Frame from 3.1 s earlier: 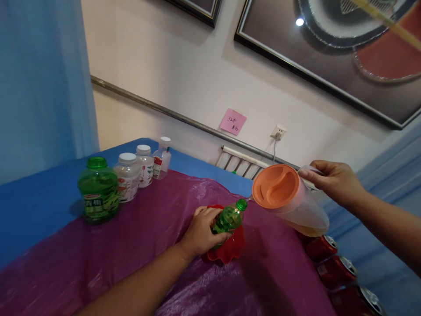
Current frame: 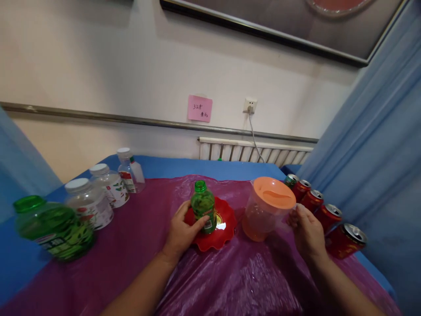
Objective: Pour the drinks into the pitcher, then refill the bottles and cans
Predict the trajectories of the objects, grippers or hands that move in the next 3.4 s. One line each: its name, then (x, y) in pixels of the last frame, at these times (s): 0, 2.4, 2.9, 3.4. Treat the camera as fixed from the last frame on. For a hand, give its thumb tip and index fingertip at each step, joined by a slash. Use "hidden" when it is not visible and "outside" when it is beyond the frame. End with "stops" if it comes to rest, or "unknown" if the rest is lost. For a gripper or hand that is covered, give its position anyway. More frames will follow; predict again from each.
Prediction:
green tea bottle: (204, 209) hidden hidden (284, 173)

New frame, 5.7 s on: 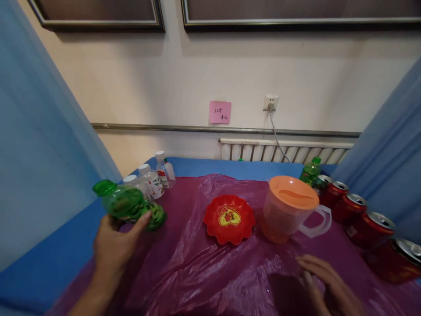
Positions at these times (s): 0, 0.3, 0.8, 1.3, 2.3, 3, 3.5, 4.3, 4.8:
clear pitcher with orange lid: (287, 210) (287, 210) (283, 208) (278, 188) (257, 177) (258, 177) (260, 176) stops
green tea bottle: (130, 205) (215, 192) (223, 200) (225, 202) (227, 203) stops
left hand: (150, 211)/(131, 208) (222, 202)/(211, 188) (225, 210)/(217, 194) (225, 213)/(220, 196) (228, 217)/(223, 198) stops
right hand: (305, 277)/(298, 265) (328, 234)/(342, 219) (319, 205)/(317, 218) (302, 162)/(308, 174) (256, 148)/(280, 155) (254, 148)/(281, 153) (256, 146)/(281, 152) (256, 146)/(285, 151) (259, 144)/(285, 149)

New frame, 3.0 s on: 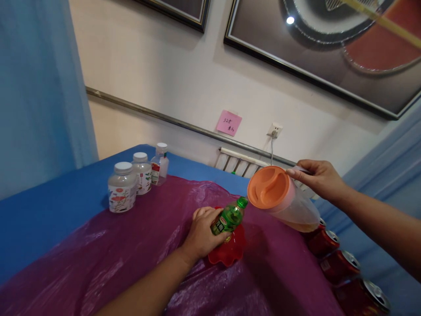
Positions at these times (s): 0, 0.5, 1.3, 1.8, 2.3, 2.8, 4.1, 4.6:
clear pitcher with orange lid: (284, 199) (286, 199) (290, 199) (291, 198) stops
right hand: (285, 171)/(303, 182) (288, 170)/(303, 181) (290, 170)/(309, 181) stops

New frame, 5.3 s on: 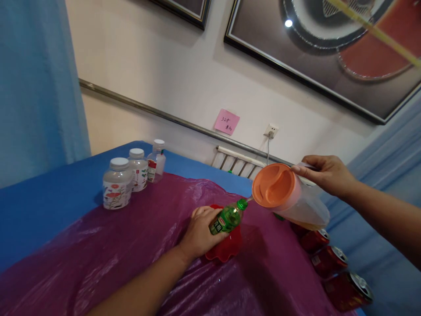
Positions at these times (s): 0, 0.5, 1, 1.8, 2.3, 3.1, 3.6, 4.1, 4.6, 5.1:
clear pitcher with orange lid: (290, 197) (291, 197) (292, 198) (289, 200) (286, 202) (275, 209) (267, 210) stops
green tea bottle: (228, 219) (228, 220) (228, 220) (229, 221) (229, 221) (226, 219) (223, 214) (219, 209) (235, 228) (246, 239)
left hand: (225, 235)/(226, 213) (225, 236)/(226, 214) (224, 236)/(226, 214) (226, 238)/(227, 216) (226, 238)/(227, 216) (225, 232)/(224, 211) (225, 224)/(219, 207) (224, 219)/(215, 204) (232, 241)/(235, 216) (236, 257)/(241, 223)
right hand: (291, 169)/(305, 179) (291, 169)/(306, 179) (292, 170)/(307, 180) (289, 173)/(306, 182) (285, 176)/(303, 185) (297, 185)/(303, 201) (295, 204)/(293, 218) (297, 225)/(297, 225) (237, 253)/(245, 220) (243, 250)/(249, 228)

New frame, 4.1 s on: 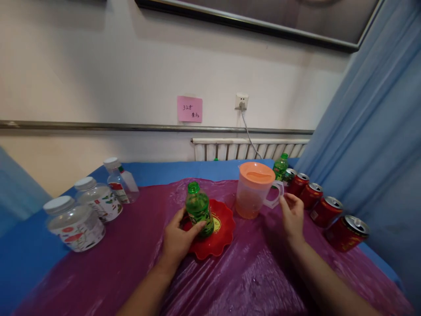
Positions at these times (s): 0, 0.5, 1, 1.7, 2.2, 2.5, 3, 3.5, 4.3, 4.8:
green tea bottle: (199, 211) (216, 227) (228, 235) (299, 187) (285, 179) (289, 182) stops
clear bottle with red and white label: (75, 226) (75, 226) (75, 226) (75, 226) (75, 226) (75, 226) (75, 226) (75, 226) (99, 218) (113, 214)
white bottle cap: (58, 204) (58, 204) (58, 204) (58, 204) (58, 204) (58, 204) (58, 204) (58, 204) (58, 204) (78, 193)
left hand: (205, 220)/(194, 207) (216, 241)/(212, 215) (222, 256)/(218, 222) (209, 226)/(212, 214) (207, 225)/(210, 216) (203, 222)/(205, 213) (165, 213)/(158, 200) (145, 214)/(140, 205) unknown
right hand: (282, 197)/(285, 196) (224, 251)/(224, 214) (225, 249)/(228, 222) (292, 187)/(301, 184) (285, 177)/(289, 176) (294, 213)/(294, 207) outside outside outside outside

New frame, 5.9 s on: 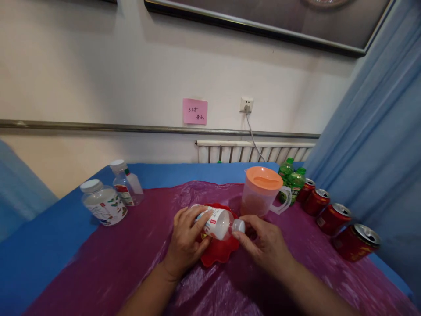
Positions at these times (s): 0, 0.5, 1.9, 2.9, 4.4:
clear pitcher with orange lid: (261, 193) (261, 193) (261, 193) (259, 188) (258, 184)
white bottle cap: (239, 228) (242, 231) (259, 269) stops
left hand: (207, 231)/(212, 215) (211, 234)/(217, 215) (213, 228)/(204, 209) (212, 235)/(207, 214) (214, 241)/(210, 217)
right hand: (237, 234)/(237, 227) (251, 242)/(237, 230) (287, 205)/(292, 198) (263, 161)/(278, 169) (248, 166)/(270, 167)

